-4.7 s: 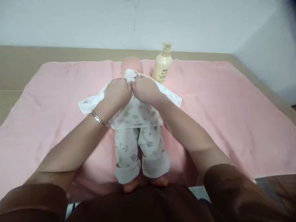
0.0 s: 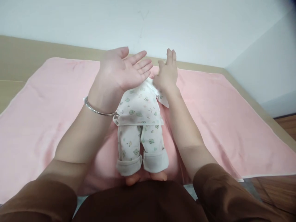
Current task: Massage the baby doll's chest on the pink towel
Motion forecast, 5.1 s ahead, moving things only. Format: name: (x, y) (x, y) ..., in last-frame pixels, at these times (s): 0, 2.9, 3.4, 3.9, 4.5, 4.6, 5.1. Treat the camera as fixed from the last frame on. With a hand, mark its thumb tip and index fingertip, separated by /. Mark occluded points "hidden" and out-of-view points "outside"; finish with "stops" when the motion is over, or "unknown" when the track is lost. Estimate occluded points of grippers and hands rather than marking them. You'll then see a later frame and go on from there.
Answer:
right hand: (151, 70)/(151, 64) (67, 158)/(34, 72) unknown

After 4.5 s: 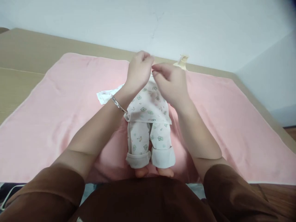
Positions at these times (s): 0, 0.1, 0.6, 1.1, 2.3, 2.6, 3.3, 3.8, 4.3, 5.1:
left hand: (151, 58)/(154, 60) (147, 64)/(152, 67) (144, 68)/(148, 71) (133, 65)/(141, 74) (144, 79)/(145, 81) (148, 85)/(148, 86) (148, 86)/(145, 91) (146, 80)/(141, 86) (146, 80)/(141, 85) unknown
right hand: (153, 72)/(149, 76) (151, 77)/(145, 82) (148, 80)/(144, 74) (141, 89)/(135, 82) (150, 84)/(151, 88) (152, 79)/(153, 84) (152, 80)/(153, 87) (151, 82)/(154, 93) (151, 81)/(152, 86) (150, 82)/(152, 88)

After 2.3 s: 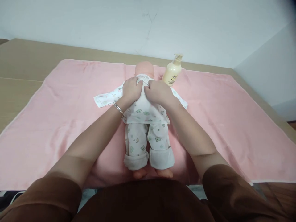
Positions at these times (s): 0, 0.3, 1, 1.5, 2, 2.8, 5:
left hand: (140, 81)/(141, 82) (144, 86)/(145, 87) (144, 87)/(142, 92) (142, 82)/(138, 88) (142, 81)/(138, 87) unknown
right hand: (146, 86)/(148, 89) (147, 80)/(150, 85) (148, 81)/(150, 88) (146, 83)/(151, 94) (147, 82)/(149, 87) (146, 83)/(149, 89) (143, 80)/(140, 81)

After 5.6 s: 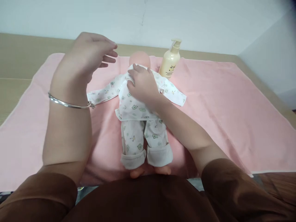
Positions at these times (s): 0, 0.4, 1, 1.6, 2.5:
left hand: (121, 43)/(120, 51) (120, 46)/(120, 52) (131, 57)/(120, 39) (133, 34)/(152, 43) (133, 35)/(150, 38)
right hand: (132, 80)/(128, 76) (131, 88)/(128, 81) (158, 54)/(178, 15) (156, 51)/(163, 33) (162, 53)/(161, 46)

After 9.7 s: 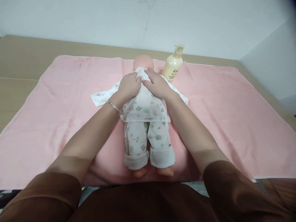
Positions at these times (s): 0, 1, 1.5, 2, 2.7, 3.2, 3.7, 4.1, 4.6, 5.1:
right hand: (143, 81)/(143, 71) (145, 77)/(147, 76) (145, 81)/(150, 85) (147, 83)/(151, 87) (148, 82)/(148, 86) (146, 77)/(147, 80) (146, 76)/(148, 79) (145, 81)/(147, 84) (145, 79)/(148, 81) (142, 75)/(147, 75)

